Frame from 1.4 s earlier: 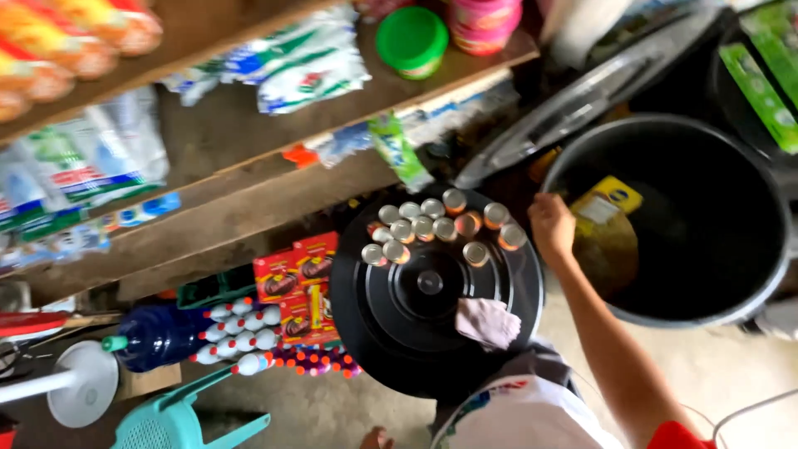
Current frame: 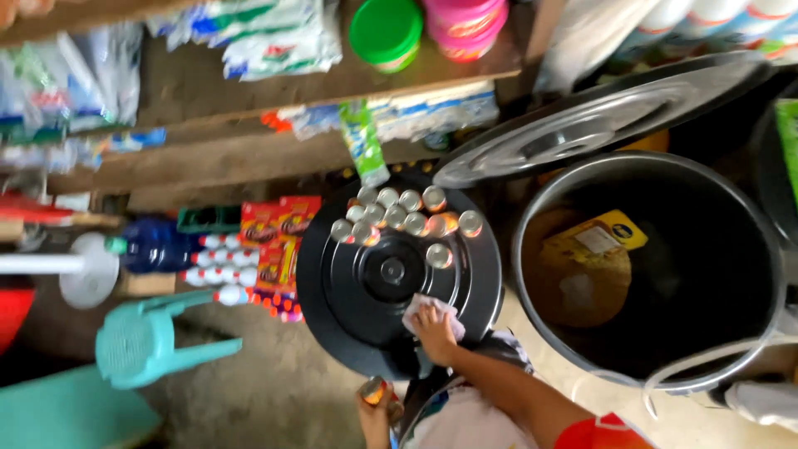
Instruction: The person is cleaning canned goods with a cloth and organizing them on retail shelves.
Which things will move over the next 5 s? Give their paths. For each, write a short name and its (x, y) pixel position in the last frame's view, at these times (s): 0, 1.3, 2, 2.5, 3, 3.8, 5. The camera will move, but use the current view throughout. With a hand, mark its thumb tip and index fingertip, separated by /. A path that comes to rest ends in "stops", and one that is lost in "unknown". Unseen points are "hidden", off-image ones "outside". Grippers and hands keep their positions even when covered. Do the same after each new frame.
pale lilac cloth: (433, 316) outside outside outside outside outside outside
orange Lucky 7 can: (374, 392) (289, 398) outside outside outside (283, 426) (298, 415)
left hand: (387, 385)/(373, 381) (272, 419)/(291, 386) outside/(281, 420) outside outside/(271, 434) outside/(281, 417) (275, 423)/(291, 403)
right hand: (418, 340)/(410, 314) outside outside outside outside outside outside/(313, 440)

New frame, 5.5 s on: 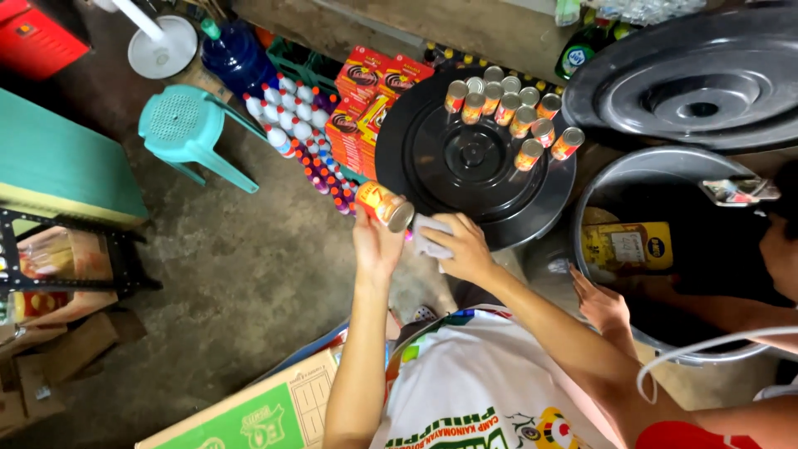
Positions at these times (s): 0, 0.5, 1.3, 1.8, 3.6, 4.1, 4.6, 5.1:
pale lilac cloth: (431, 237) (475, 223) (481, 245) stops
orange Lucky 7 can: (384, 206) (417, 204) (442, 168) (453, 132) outside outside outside hidden
left hand: (358, 200)/(381, 186) (377, 181)/(425, 179) (432, 153)/(437, 141) (426, 110)/(449, 102) unknown
right hand: (443, 251)/(424, 227) (475, 220)/(477, 197) (470, 158)/(459, 160) (462, 161)/(452, 128) outside outside outside (514, 130)/(510, 134)

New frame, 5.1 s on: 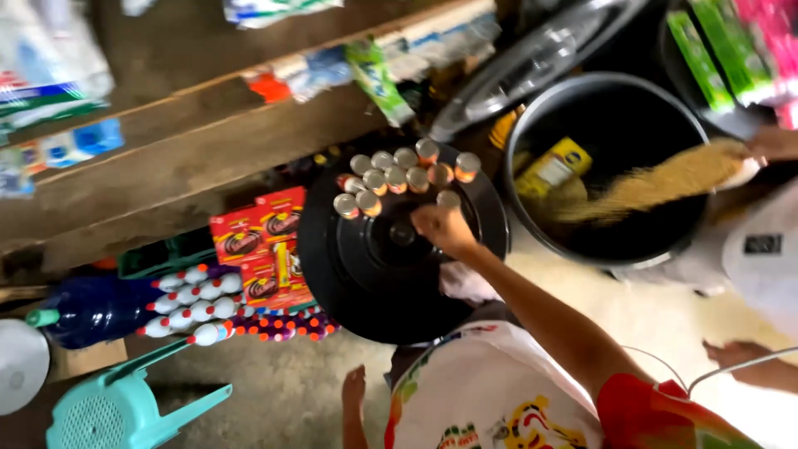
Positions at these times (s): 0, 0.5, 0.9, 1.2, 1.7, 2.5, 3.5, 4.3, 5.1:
pale lilac cloth: (465, 282) (467, 279) (470, 268) (501, 277) (523, 271) (470, 282) (475, 226) (515, 283) (573, 264)
orange Lucky 7 can: (448, 201) (448, 201) (448, 201) (448, 201) (428, 206) (405, 333) (461, 255) hidden (457, 260)
left hand: (363, 359)/(363, 362) (371, 339)/(370, 342) (412, 274)/(411, 274) (454, 230)/(429, 213) (454, 199)/(436, 191) (402, 334)/(408, 324) (475, 269)/(463, 248) (483, 308)/(467, 283) (489, 285)/(475, 255)
right hand: (421, 218)/(420, 221) (471, 305)/(464, 265) (476, 280)/(477, 253) (506, 265)/(492, 267) (525, 262)/(516, 267) (465, 280)/(464, 277) (491, 241)/(465, 225) (533, 296)/(501, 277) (579, 283)/(566, 268)

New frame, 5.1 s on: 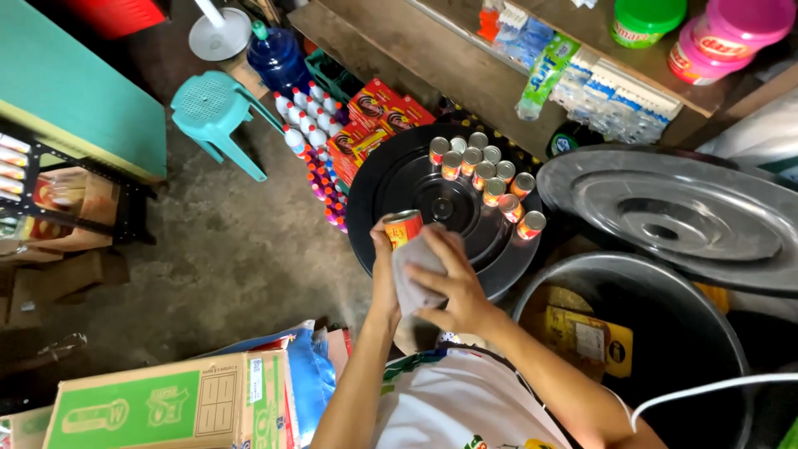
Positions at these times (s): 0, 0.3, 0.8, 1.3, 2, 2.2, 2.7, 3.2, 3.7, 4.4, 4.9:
pale lilac cloth: (418, 274) (423, 221) (415, 246) (390, 231) (329, 257) (351, 209) (342, 200) (323, 200) (326, 227) (340, 212) (329, 200)
orange Lucky 7 can: (403, 231) (410, 249) (386, 240) (366, 222) (343, 223) (353, 248) (336, 236) (333, 244) (326, 235) (315, 221) (319, 224)
left hand: (378, 235)/(401, 219) (383, 230)/(404, 216) (371, 236)/(395, 225) (356, 221)/(377, 210) (319, 227)/(338, 219) (323, 226)/(347, 216) (307, 220)/(328, 210) (306, 223)/(323, 209) (326, 235)/(308, 201) (307, 222)/(305, 194) (292, 210)/(320, 193)
right hand: (413, 303)/(407, 263) (419, 247)/(416, 207) (410, 274)/(407, 231) (387, 263)/(389, 214) (338, 270)/(314, 237) (346, 234)/(346, 190) (338, 217)/(330, 186) (318, 214)/(318, 183) (329, 250)/(308, 220) (331, 217)/(334, 184) (329, 217)/(321, 178)

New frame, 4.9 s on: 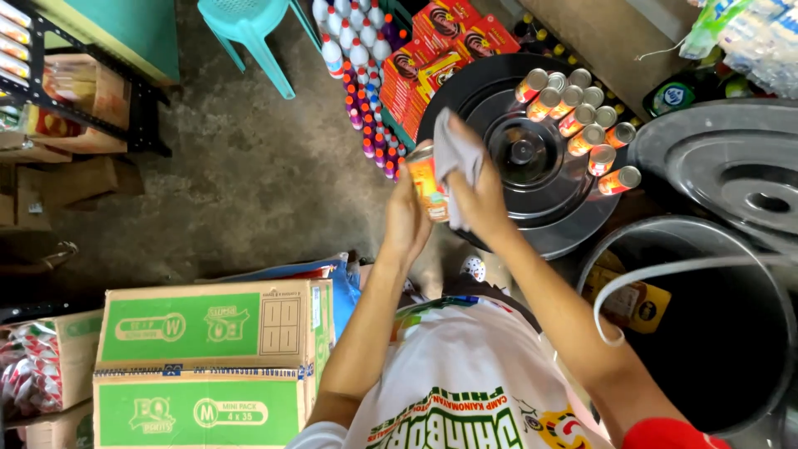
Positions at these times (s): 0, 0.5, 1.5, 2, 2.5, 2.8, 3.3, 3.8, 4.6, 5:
pale lilac cloth: (456, 158) (453, 161) (440, 181) (485, 158) (496, 163) (484, 202) (480, 212) (491, 209) (478, 219) (478, 219)
orange Lucky 7 can: (428, 182) (424, 182) (410, 153) (471, 184) (477, 210) (458, 205) (462, 221) (421, 209) (475, 223) (506, 221)
orange Lucky 7 can: (618, 180) (618, 180) (618, 180) (618, 180) (618, 180) (618, 180) (618, 180) (618, 180) (588, 218) (610, 209)
left hand: (403, 163)/(431, 144) (396, 161)/(428, 154) (386, 143)/(418, 139) (469, 175)/(465, 143) (468, 181)/(480, 172) (440, 181)/(463, 175) (475, 241)/(476, 209) (434, 227)/(426, 197) (483, 246)/(482, 213) (512, 245)/(518, 208)
right hand: (452, 178)/(452, 130) (448, 171)/(444, 132) (448, 200)/(437, 167) (490, 168)/(485, 135) (491, 177)/(501, 139) (474, 212)/(500, 177) (480, 211)/(479, 199) (495, 201)/(524, 197) (560, 218)/(583, 235) (602, 197)/(615, 216)

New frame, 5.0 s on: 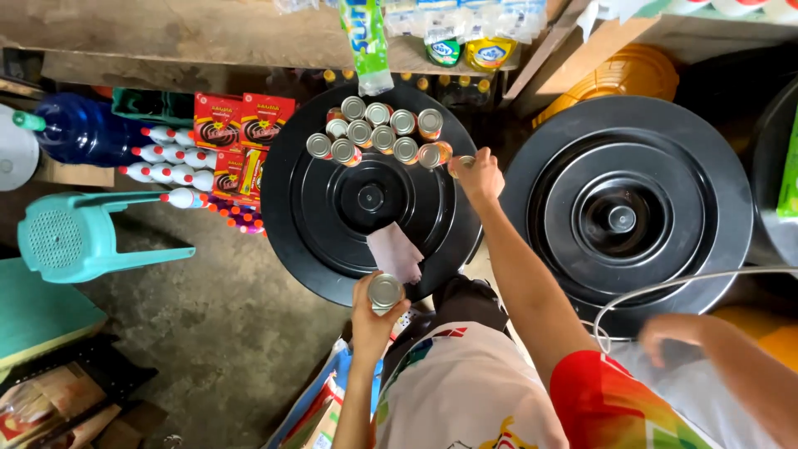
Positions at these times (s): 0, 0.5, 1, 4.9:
orange Lucky 7 can: (384, 293) (381, 262) (328, 254) hidden
left hand: (407, 304)/(382, 275) (386, 277)/(362, 235) (313, 269)/(320, 209) unknown
right hand: (450, 161)/(477, 159) (419, 190)/(421, 184) (352, 270)/(340, 240) outside

